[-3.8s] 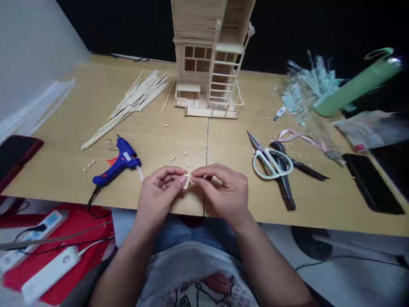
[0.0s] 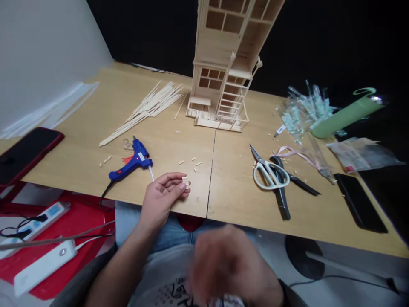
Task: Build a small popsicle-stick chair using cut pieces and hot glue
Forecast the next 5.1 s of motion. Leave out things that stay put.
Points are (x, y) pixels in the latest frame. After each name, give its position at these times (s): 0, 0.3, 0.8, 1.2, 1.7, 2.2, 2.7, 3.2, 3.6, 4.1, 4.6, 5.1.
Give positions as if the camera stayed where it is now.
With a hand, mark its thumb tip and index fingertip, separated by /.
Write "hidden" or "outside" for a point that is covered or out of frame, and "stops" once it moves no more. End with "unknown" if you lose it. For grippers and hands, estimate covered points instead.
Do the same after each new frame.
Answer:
small panel of glued stick pieces: (186, 182) (193, 187) (196, 192) (196, 195) (197, 200) (190, 195) (194, 193) (188, 188) (188, 188) (189, 188) (192, 192) (196, 202)
left hand: (187, 184)/(184, 177) (194, 194)/(190, 182) (197, 198)/(191, 185) (192, 198)/(189, 189) (192, 202)/(190, 191) (186, 198)/(183, 189) (189, 197)/(183, 186) (189, 191)/(179, 180) (190, 191)/(177, 181) (188, 191)/(178, 183) (193, 195)/(183, 182) (198, 208)/(195, 186)

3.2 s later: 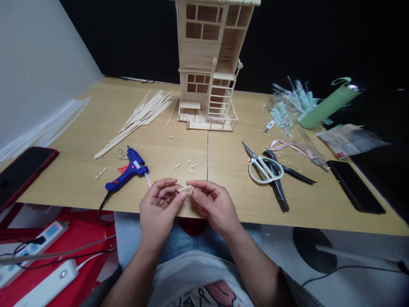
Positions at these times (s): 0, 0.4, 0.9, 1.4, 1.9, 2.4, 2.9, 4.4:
small panel of glued stick pieces: (185, 189) (185, 190) (187, 190) (190, 194) (194, 203) (202, 204) (186, 189) (182, 184)
left hand: (186, 192)/(175, 183) (187, 193)/(174, 184) (186, 193)/(175, 186) (191, 196)/(180, 185) (194, 208)/(192, 187) (203, 207)/(196, 186) (187, 192)/(182, 181) (178, 189)/(185, 182)
right hand: (191, 194)/(187, 183) (189, 189)/(189, 191) (194, 185)/(191, 185) (194, 191)/(193, 187) (194, 185)/(193, 184) (205, 182)/(202, 187) (218, 174)/(218, 186) unknown

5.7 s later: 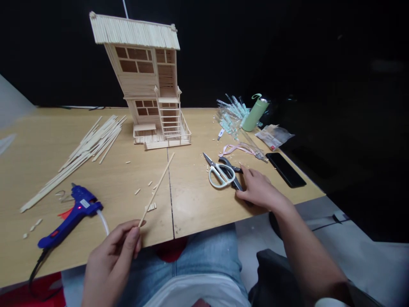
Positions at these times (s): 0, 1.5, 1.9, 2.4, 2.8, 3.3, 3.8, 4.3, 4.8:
long thin wooden stick: (157, 189) (180, 181) (187, 191) (190, 187) (192, 187) (193, 188) (193, 189) (193, 189) (190, 193)
dark metal cutting pliers: (235, 177) (181, 225) (180, 227) (182, 223) (185, 221) (188, 222) (196, 239) (193, 161) (195, 167)
short cut stick piece: hidden hidden hidden hidden hidden hidden (178, 232) (166, 225) (163, 220)
left hand: (141, 231)/(142, 228) (156, 222)/(156, 228) (166, 225)/(161, 232) (169, 220)/(166, 224) (170, 220)/(169, 219) (170, 220)/(171, 220) (176, 234)/(179, 241) (165, 227)/(165, 232) (162, 225)/(162, 227)
right hand: (239, 189)/(242, 165) (187, 257)/(185, 244) (188, 262)/(183, 250) (190, 255)/(187, 246) (190, 254)/(188, 243) (189, 247)/(193, 246) (193, 260)/(203, 264) (199, 180)/(203, 177) (208, 188)/(205, 182)

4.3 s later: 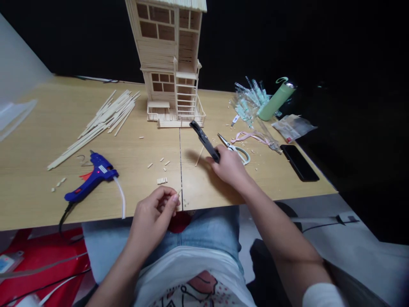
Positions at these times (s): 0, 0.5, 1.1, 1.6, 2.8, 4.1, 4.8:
long thin wooden stick: (199, 156) (199, 163) (198, 174) (203, 182) (209, 169) (207, 173) (213, 179)
dark metal cutting pliers: (205, 142) (206, 148) (210, 173) (216, 182) (228, 162) (206, 195) (213, 198)
short cut stick piece: (178, 195) (174, 191) (192, 189) (193, 191) (190, 193) (185, 190) (196, 191)
left hand: (177, 196)/(176, 201) (173, 195)/(173, 198) (192, 192)/(194, 194) (194, 194)/(197, 194) (189, 197)/(190, 200) (184, 195)/(184, 195) (194, 197)/(193, 200)
right hand: (209, 160)/(214, 159) (218, 169)/(215, 163) (195, 192)/(202, 188) (194, 193)/(202, 189) (194, 184)/(209, 177) (201, 215)/(206, 217) (208, 214)/(218, 224)

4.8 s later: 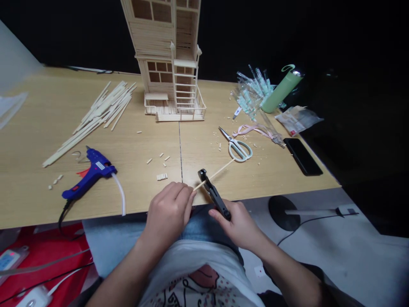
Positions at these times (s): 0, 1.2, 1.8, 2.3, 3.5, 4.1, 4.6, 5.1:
small panel of glued stick pieces: (162, 177) (162, 177) (164, 177) (153, 170) (147, 178) stops
long thin wooden stick: (215, 174) (208, 141) stops
dark metal cutting pliers: (214, 194) (201, 160) stops
short cut stick piece: (197, 187) (173, 196) (181, 183) (159, 176) (148, 176) (147, 176) (143, 174) (143, 172)
short cut stick piece: hidden (177, 193) (185, 179) (166, 168) hidden hidden hidden hidden
left hand: (195, 193)/(194, 196) (168, 205)/(172, 208) (164, 177)/(166, 175) (155, 175)/(152, 172) (150, 180)/(144, 173) (150, 177)/(146, 177) (148, 180)/(145, 177) (148, 181)/(145, 176)
right hand: (209, 210)/(219, 220) (166, 199)/(166, 197) (180, 179)/(177, 183) (159, 170)/(157, 170) (156, 177)/(146, 177) (157, 181)/(144, 179) (157, 186)/(138, 184) (160, 187)/(138, 182)

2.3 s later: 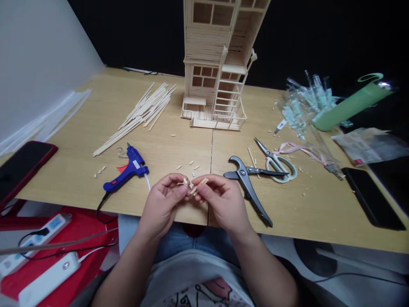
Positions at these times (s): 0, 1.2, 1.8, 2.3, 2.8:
small panel of glued stick pieces: (187, 182) (180, 190) stops
short cut stick piece: (194, 192) (185, 193) (185, 194) (182, 192) (183, 189)
left hand: (189, 188)/(185, 182) (184, 194)/(179, 184) (184, 192)/(180, 189) (182, 194)/(180, 191) (182, 195)/(181, 191)
right hand: (195, 185)/(192, 184) (192, 194)/(184, 194) (193, 200)/(182, 199) (193, 207)/(177, 204) (196, 208)/(178, 203)

